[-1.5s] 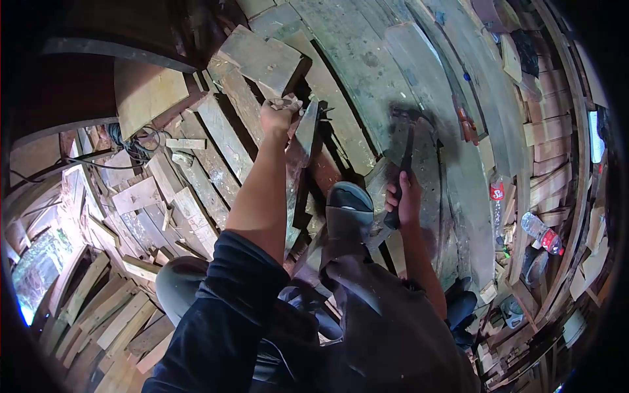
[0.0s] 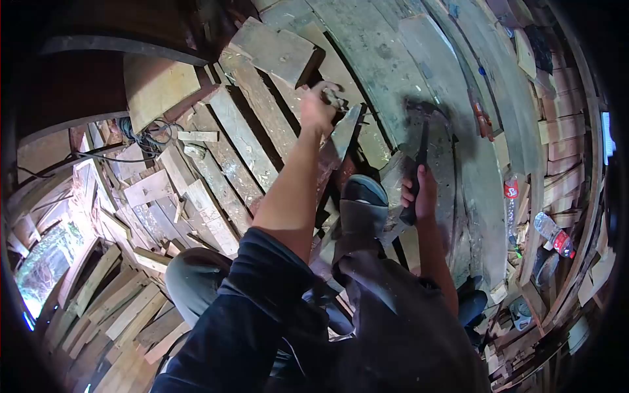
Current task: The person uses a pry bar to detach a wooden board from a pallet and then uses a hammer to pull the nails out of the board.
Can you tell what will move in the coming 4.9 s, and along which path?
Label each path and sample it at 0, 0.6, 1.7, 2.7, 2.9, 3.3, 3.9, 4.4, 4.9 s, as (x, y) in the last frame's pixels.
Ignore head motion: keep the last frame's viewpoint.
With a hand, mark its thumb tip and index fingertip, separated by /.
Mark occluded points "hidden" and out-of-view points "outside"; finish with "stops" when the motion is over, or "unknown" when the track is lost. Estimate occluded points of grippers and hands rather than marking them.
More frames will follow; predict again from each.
tapered weathered wooden board: (326, 169) (324, 170) (316, 174) (316, 174) (316, 174) (316, 174) (320, 167) (324, 174) (315, 199)
bent rusty nail: (343, 106) (338, 106) (330, 103) (325, 101) (323, 101) (319, 99) (324, 97) hidden hidden
left hand: (339, 101)/(334, 91) (335, 103)/(328, 99) (327, 96)/(319, 93) (322, 96)/(317, 85) (321, 95)/(315, 84) (321, 106)/(315, 101) (344, 109)/(318, 99) (359, 121)/(328, 102) (308, 170)/(290, 147)

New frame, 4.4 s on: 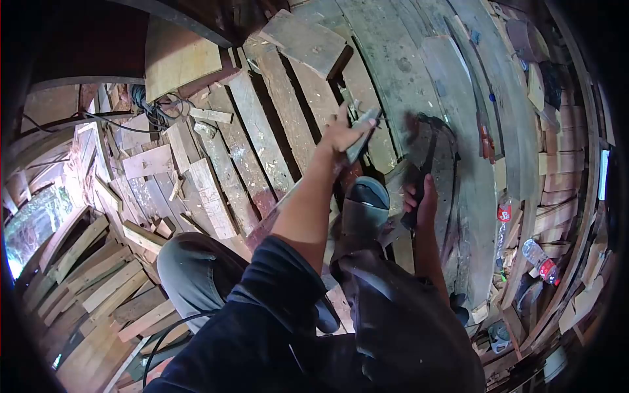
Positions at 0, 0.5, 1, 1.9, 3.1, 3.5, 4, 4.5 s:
claw hammer with black handle: (428, 165) (427, 168) (437, 132) (373, 56) (387, 58) (341, 66) (338, 70) (330, 75)
tapered weathered wooden board: (334, 169) (323, 192) (315, 193) (314, 192) (321, 186) stops
left hand: (375, 124)/(346, 103) (319, 163)/(304, 138) (299, 184)/(288, 171) (298, 185)/(290, 169) stops
right hand: (430, 174)/(418, 179) (430, 176)/(421, 176) (479, 191)/(468, 141) outside/(358, 7) outside/(377, 12) (291, 24)/(312, 33) (281, 34)/(299, 40) (273, 50)/(291, 54)

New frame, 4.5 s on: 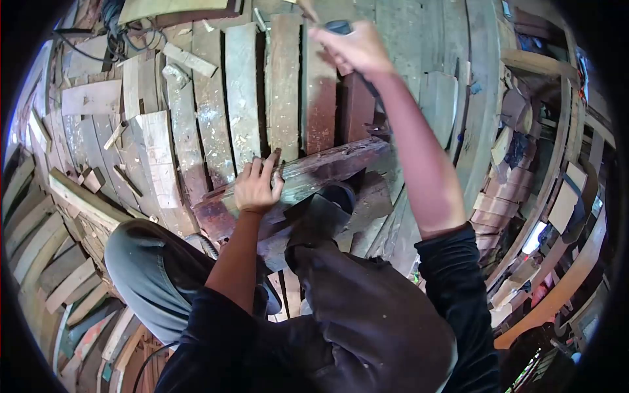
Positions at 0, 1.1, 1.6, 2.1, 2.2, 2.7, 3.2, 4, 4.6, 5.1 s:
claw hammer with black handle: (374, 90) (391, 104) (387, 124) (451, 150) (456, 153) (455, 157) (429, 152) hidden (549, 255) (477, 181)
tapered weathered wooden board: (296, 178) (297, 183) (295, 183) (292, 185) (293, 184) (293, 195) stops
left hand: (277, 174)/(276, 152) (277, 174)/(274, 153) (278, 175)/(273, 154) (277, 173)/(273, 153) (277, 174)/(273, 153) (306, 168)/(291, 132) (329, 163)/(326, 131) (98, 348)/(91, 350) (176, 249)/(166, 232) unknown
right hand: (329, 30)/(341, 42) (392, 39)/(392, 54) (291, 94)/(305, 90) (516, 191)/(504, 184) (526, 191)/(512, 187) (563, 203)/(540, 206) (556, 187)/(523, 198) unknown

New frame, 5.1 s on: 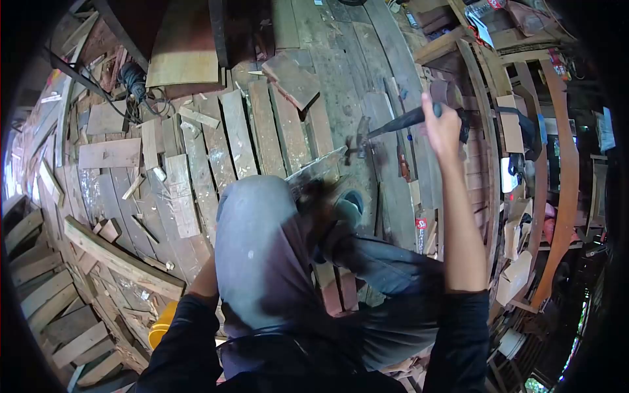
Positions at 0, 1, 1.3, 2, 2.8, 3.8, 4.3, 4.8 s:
claw hammer with black handle: (398, 124) (330, 97) (330, 97) (330, 98) (378, 89) (286, 181) (338, 198) (320, 173)
tapered weathered wooden board: (307, 177) (307, 177) (307, 177) (307, 177) (307, 177) (307, 177) (307, 177) (243, 159)
right hand: (429, 93)/(423, 111) (339, 148)/(342, 153) (330, 136)/(333, 127) (328, 129)/(334, 125) (401, 105)/(404, 112) (278, 185)/(274, 193) (346, 189)/(337, 190) (320, 176)/(313, 181)

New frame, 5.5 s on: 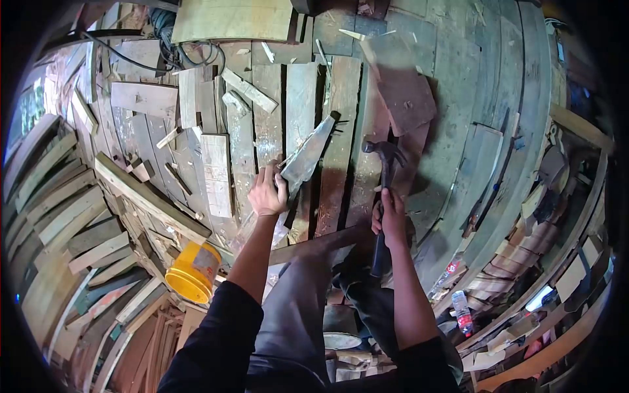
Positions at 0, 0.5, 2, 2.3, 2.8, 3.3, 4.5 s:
claw hammer with black handle: (385, 192) (370, 185) (386, 187) (349, 177) (345, 175) (345, 179) (360, 186)
tapered weathered wooden board: (293, 177) (292, 176) (288, 172) (286, 172) (283, 170) (279, 169) (275, 164)
left hand: (277, 174)/(275, 162) (278, 175)/(275, 165) (275, 174)/(273, 169) (274, 174)/(272, 169) (273, 174)/(270, 169) (270, 173)/(268, 168) (263, 169)/(260, 163)
right hand: (386, 189)/(376, 193) (371, 179)/(363, 181) (381, 182)/(374, 186) (361, 177)/(354, 181) (360, 176)/(354, 178) (357, 175)/(352, 179) (355, 175)/(350, 180)

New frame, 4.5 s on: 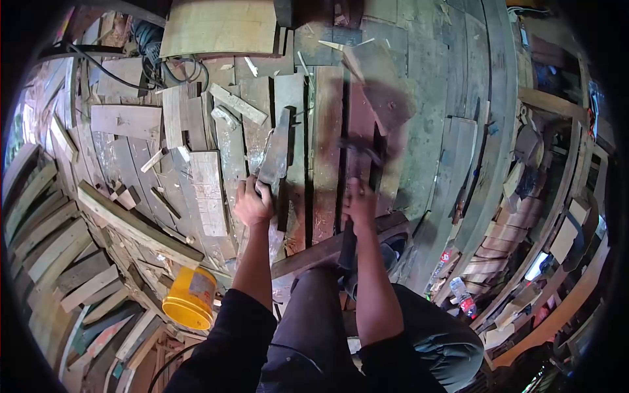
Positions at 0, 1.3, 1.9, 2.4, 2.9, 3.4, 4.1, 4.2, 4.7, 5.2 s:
claw hammer with black handle: (355, 187) (381, 177) (380, 196) (355, 185) (355, 190) (351, 187) (378, 183) (394, 187) (378, 194) (367, 188)
tapered weathered wooden board: (269, 175) (262, 182) (288, 197) (291, 185) (290, 185) (291, 181) (286, 182) (287, 182) (282, 182) (281, 179)
left hand: (258, 181)/(253, 176) (278, 187)/(241, 167) (282, 183)/(267, 170) (276, 183)/(268, 172) (276, 184)/(268, 175) (273, 182)/(265, 173) (270, 181)/(260, 173) (270, 181)/(259, 173) (268, 178)/(260, 172) (265, 178)/(257, 172)
right hand: (349, 177)/(344, 182) (378, 168)/(374, 172) (383, 190)/(376, 192) (363, 180)/(355, 185) (364, 184)/(360, 188) (363, 187)/(356, 191) (375, 179)/(368, 181) (395, 179)/(388, 180) (372, 188)/(366, 191) (363, 183)/(360, 187)

